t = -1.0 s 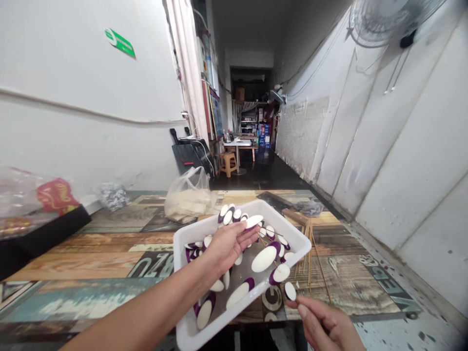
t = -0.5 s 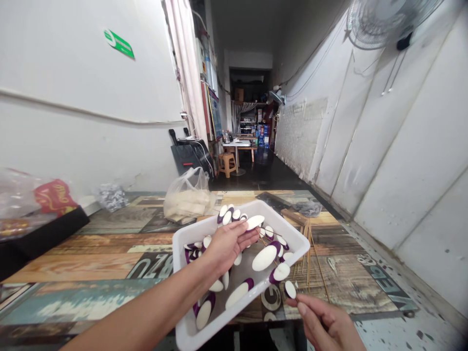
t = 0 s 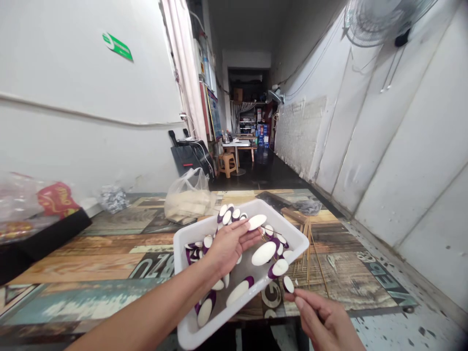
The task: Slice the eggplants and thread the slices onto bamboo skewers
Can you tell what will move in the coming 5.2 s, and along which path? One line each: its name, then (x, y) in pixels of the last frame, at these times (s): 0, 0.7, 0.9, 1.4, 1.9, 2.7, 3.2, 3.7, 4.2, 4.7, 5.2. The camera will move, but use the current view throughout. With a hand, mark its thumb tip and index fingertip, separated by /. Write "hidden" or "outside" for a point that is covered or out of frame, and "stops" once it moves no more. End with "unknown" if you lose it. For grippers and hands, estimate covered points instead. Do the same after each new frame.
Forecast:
bamboo skewer with eggplant slices: (276, 266) (275, 268) (274, 268) (271, 256) (267, 244) (265, 251) (267, 249) (289, 245) (292, 249) (275, 261) (273, 266)
oval eggplant slice: (256, 222) (255, 227) (255, 228) (258, 226) (257, 215) (252, 221) (259, 226) (282, 221) (284, 224) (264, 238) (261, 243)
oval eggplant slice: (240, 291) (240, 291) (240, 291) (240, 291) (240, 291) (240, 291) (240, 291) (248, 267) (255, 246) (254, 224) (248, 218)
left hand: (251, 223)/(254, 220) (253, 226)/(255, 225) (253, 227)/(256, 226) (256, 224)/(260, 224) (259, 227)/(264, 227) (249, 216)/(252, 216) (259, 226)/(262, 225) unknown
right hand: (293, 299)/(282, 303) (291, 302)/(280, 306) (291, 300)/(280, 306) (286, 288)/(275, 286) (279, 271)/(270, 274) (279, 276)/(273, 291) (283, 276)/(274, 284) (302, 279)/(295, 269) (305, 280)/(298, 273) (292, 289)/(285, 293) (289, 297)/(281, 298)

